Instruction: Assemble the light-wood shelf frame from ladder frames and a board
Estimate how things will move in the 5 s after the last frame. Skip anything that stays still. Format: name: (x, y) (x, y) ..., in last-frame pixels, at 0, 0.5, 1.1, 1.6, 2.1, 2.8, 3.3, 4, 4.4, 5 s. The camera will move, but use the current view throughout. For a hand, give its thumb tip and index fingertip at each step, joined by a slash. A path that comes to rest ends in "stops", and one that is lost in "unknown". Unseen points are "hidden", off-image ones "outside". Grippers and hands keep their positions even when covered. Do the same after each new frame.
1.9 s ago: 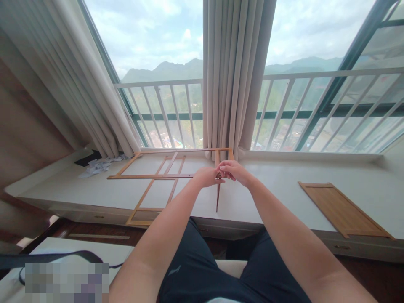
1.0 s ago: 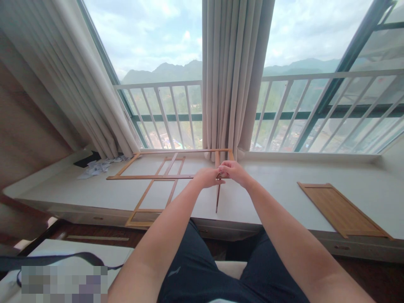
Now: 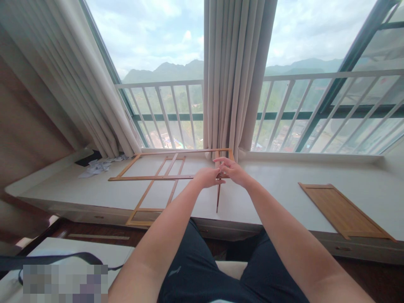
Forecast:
right hand: (218, 168)/(214, 162) (219, 169)/(216, 169) (222, 170)/(217, 169) (221, 171)/(215, 169) (219, 169)/(218, 168) (220, 169)/(224, 168) (220, 170)/(223, 170) (225, 171)/(221, 165) (226, 172)/(218, 171) (223, 172)/(219, 173)

